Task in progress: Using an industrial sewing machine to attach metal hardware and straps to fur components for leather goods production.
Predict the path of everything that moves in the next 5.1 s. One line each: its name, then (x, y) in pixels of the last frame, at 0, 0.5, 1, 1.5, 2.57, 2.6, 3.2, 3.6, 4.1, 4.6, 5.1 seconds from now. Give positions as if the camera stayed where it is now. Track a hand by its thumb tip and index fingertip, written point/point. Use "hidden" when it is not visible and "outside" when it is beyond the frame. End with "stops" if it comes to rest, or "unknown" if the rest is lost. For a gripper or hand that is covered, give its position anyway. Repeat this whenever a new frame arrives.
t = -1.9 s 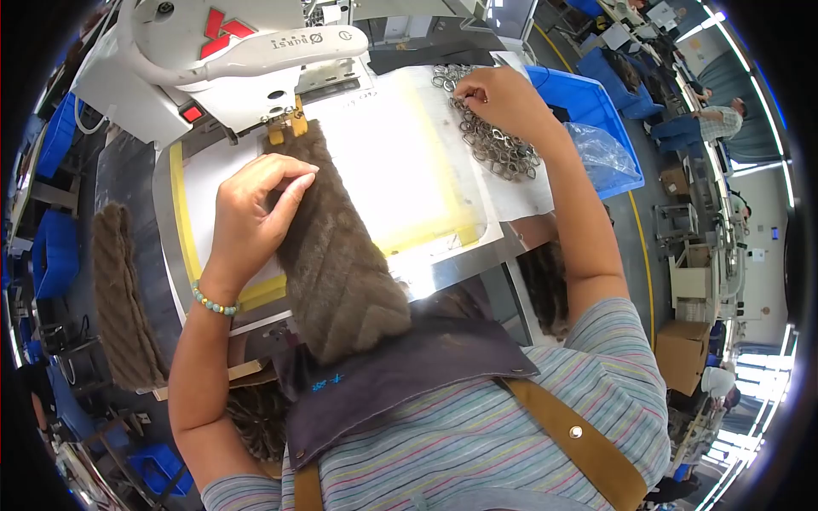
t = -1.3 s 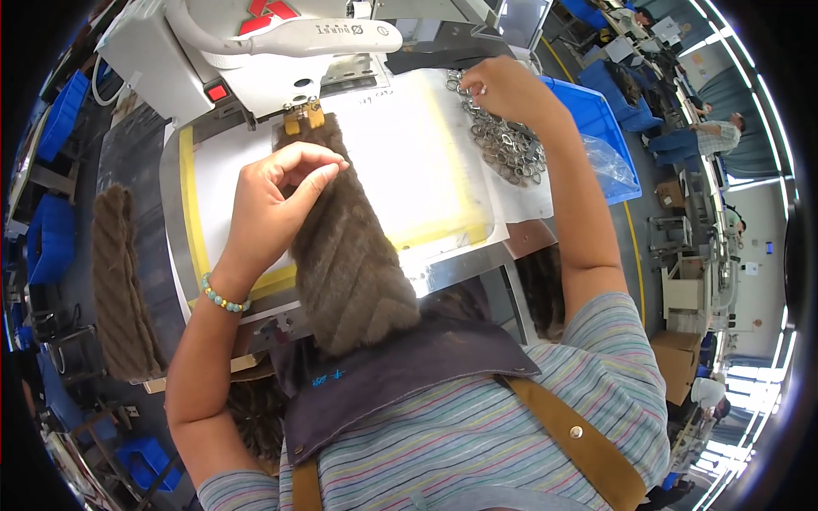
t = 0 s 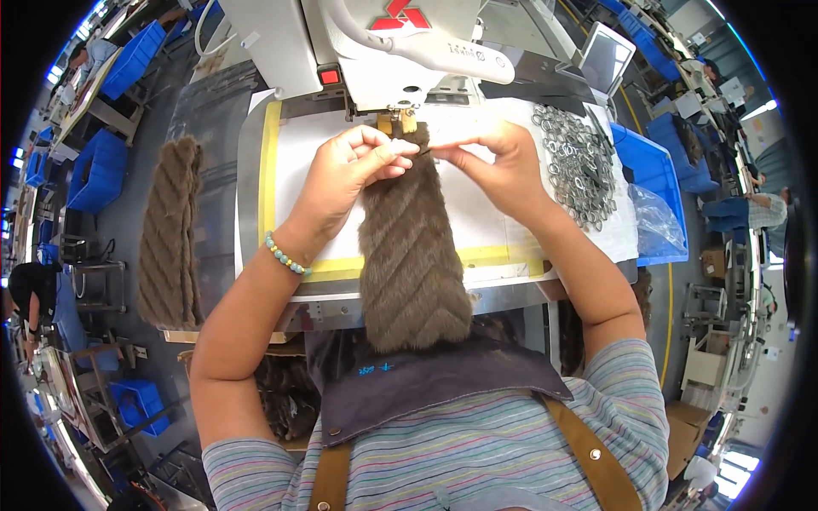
metal ring: (427, 149) (408, 169) (407, 174) (410, 159) hidden hidden (399, 142) stops
small grey strap tab: (413, 149) (396, 155) (404, 161) (406, 143) hidden hidden hidden hidden hidden hidden hidden
left hand: (396, 147)/(402, 147) (373, 131)/(395, 140) (389, 146)/(404, 158) (396, 149)/(411, 159) (391, 170)/(390, 157) (391, 170)/(390, 157) (398, 179)/(400, 156) stops
right hand: (444, 152)/(433, 137) (427, 188)/(419, 179) (427, 191)/(417, 180) (430, 175)/(423, 167) (411, 154)/(406, 145) (410, 154)/(407, 145) (404, 140)/(404, 133) (406, 142)/(410, 137) (410, 144)/(415, 139) stops

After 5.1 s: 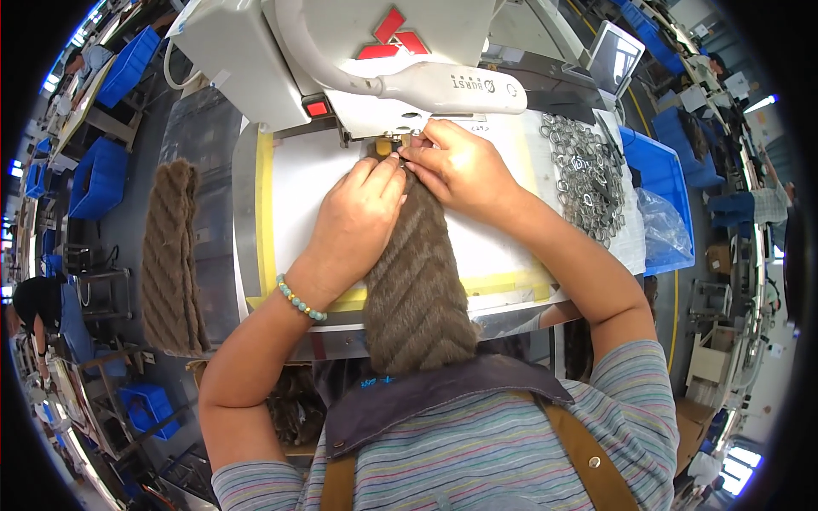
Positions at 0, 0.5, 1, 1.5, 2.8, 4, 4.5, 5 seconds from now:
brown fur panel: (417, 264) (420, 264) (410, 259) (414, 264) (699, 309) (601, 308) (661, 338) (661, 338)
left hand: (398, 201)/(402, 173) (400, 196)/(402, 166) (396, 193)/(397, 165) (383, 187)/(375, 172) (412, 224)/(424, 163) (288, 248)/(297, 213) (165, 230)/(150, 207) (182, 220)/(161, 208)
right hand: (416, 167)/(412, 156) (419, 168)/(414, 153) (416, 166)/(410, 152) (419, 166)/(417, 154) (767, 321)/(770, 294) (655, 272)/(659, 275) (628, 144)/(628, 129) (489, 105)/(494, 102)

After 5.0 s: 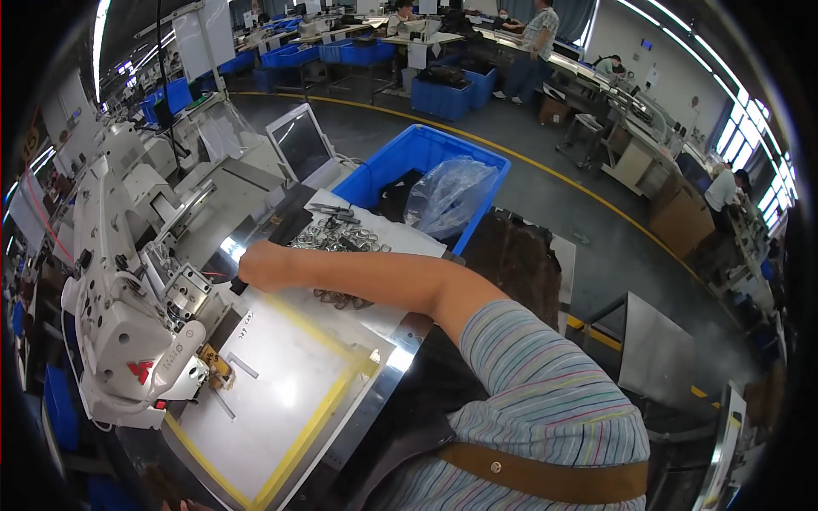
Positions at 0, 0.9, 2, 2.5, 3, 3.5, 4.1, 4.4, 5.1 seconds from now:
black fabric strip: (240, 282) (244, 278) (250, 271) (252, 267) (250, 307) (252, 345) (247, 327) (245, 291) (239, 350)
left hand: (181, 499)/(165, 500) (198, 474)/(188, 471) (274, 420)/(273, 419) (275, 421)/(267, 408) (274, 415)/(265, 403) (292, 417)/(270, 386) (303, 430)/(285, 397) unknown
right hand: (259, 282)/(260, 277) (255, 275)/(256, 269) (252, 260)/(260, 254) (259, 247)/(260, 241) (277, 335)/(280, 330) (280, 363)/(283, 360) (247, 280)/(248, 278) (264, 218)/(269, 217) (274, 372)/(244, 339)

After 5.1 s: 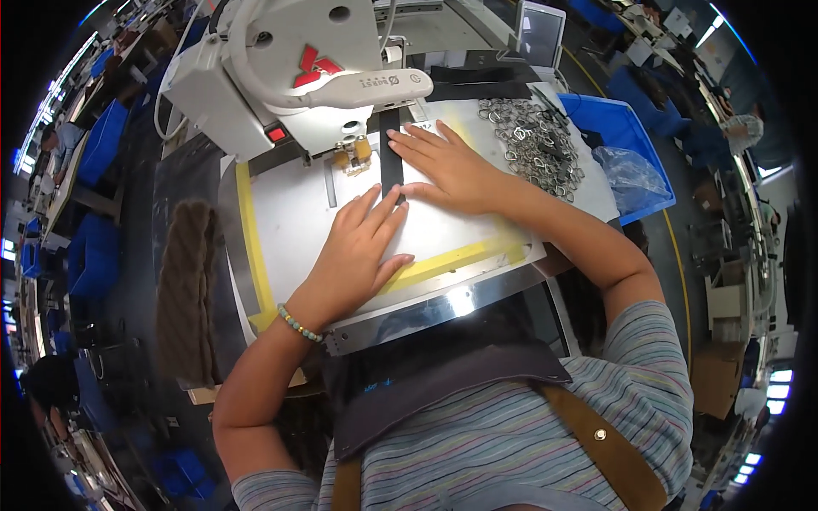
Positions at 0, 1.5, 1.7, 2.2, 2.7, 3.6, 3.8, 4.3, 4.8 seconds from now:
brown fur panel: (185, 291) (185, 291) (185, 291) (194, 291) (192, 292) (148, 295) (173, 305) (330, 294) (349, 307)
black fabric strip: (390, 147) (359, 159) stops
left hand: (406, 259)/(404, 209) (379, 222)/(356, 174) (371, 227)/(353, 177) (194, 275)/(171, 251) (174, 270)/(163, 262) (102, 285)/(101, 264) (114, 302)/(120, 268) (288, 288)/(286, 248) (310, 294)/(309, 258)
right hand: (406, 192)/(396, 143) (391, 192)/(374, 156) (389, 192)/(371, 158) (389, 191)/(371, 158) (386, 193)/(370, 159) (384, 192)/(371, 157) (380, 194)/(366, 158) (387, 200)/(362, 185) (386, 196)/(370, 169)

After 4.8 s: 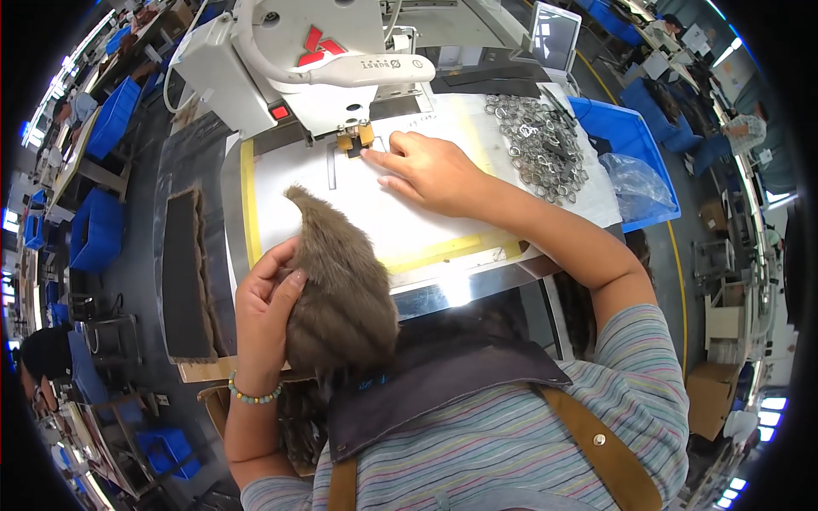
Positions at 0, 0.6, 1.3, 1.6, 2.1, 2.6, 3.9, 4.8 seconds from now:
brown fur panel: (340, 287) (330, 279) (334, 276) (335, 275) (391, 269) (345, 248) (385, 264) (366, 240)
right hand: (386, 183)/(372, 155) (374, 179)/(367, 153) (375, 179)/(370, 152) (358, 209)/(355, 207) (391, 222)/(383, 229) (386, 178)/(363, 136) (389, 200)/(382, 186) (392, 150)/(388, 144)

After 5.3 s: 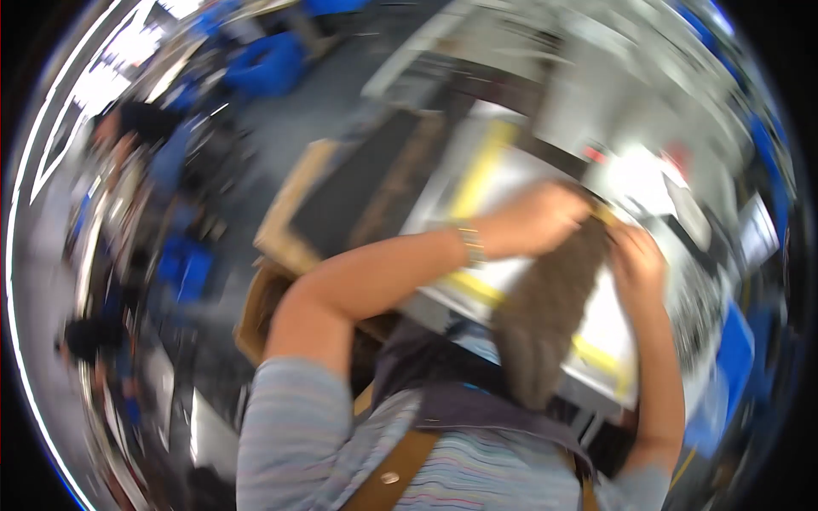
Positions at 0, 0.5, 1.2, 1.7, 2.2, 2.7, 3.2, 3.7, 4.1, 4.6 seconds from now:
brown fur panel: (550, 307) (564, 293) (558, 305) (559, 282) (543, 297) (545, 295) (545, 301) (552, 297) (548, 302) (529, 298)
left hand: (577, 228)/(572, 223) (575, 224)/(575, 213) (550, 291)/(582, 282) (512, 290)/(563, 275) (541, 219)/(568, 202) (553, 221)/(566, 205) (555, 227)/(569, 209) (545, 240)/(561, 232) (550, 227)/(564, 209) (532, 220)/(550, 202)
right hand: (619, 244)/(615, 232) (622, 237)/(616, 221) (619, 238)/(615, 223) (606, 236)/(603, 220) (604, 238)/(612, 226) (607, 238)/(607, 234) (610, 231)/(611, 226) (612, 235)/(615, 232) (599, 241)/(603, 230) (584, 234)/(588, 228)

